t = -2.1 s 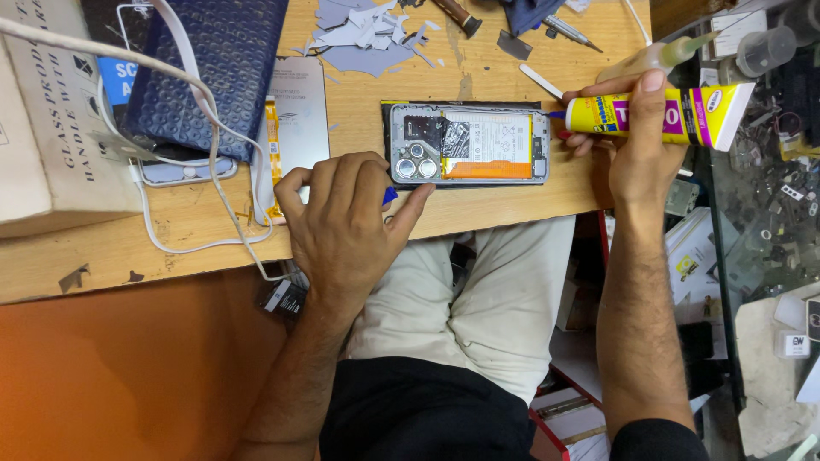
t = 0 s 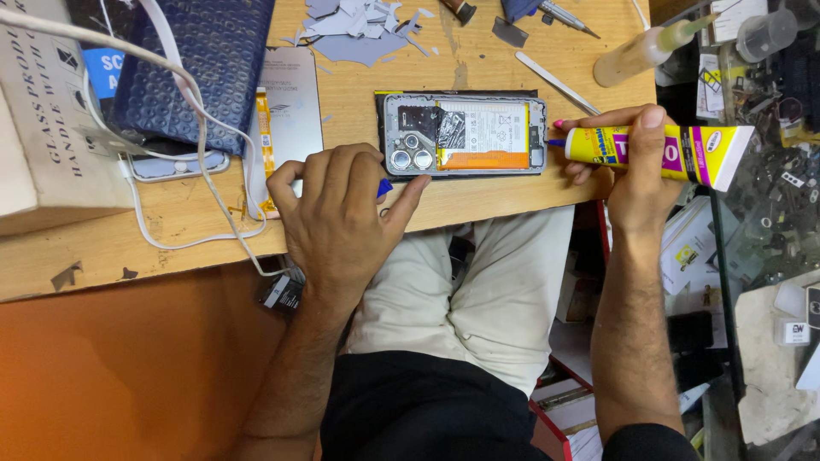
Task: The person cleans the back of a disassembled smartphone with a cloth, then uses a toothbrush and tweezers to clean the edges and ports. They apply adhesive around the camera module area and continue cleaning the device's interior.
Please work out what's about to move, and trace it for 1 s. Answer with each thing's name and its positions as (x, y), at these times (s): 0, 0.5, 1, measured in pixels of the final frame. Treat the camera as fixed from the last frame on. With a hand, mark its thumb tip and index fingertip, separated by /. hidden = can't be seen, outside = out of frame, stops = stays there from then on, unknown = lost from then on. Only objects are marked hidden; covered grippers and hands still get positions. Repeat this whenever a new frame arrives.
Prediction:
yellow and magenta adhesive tube: (659, 150) (658, 164) (656, 181)
right hand: (663, 113)/(596, 134) (662, 128)/(597, 146) (656, 145)/(593, 161)

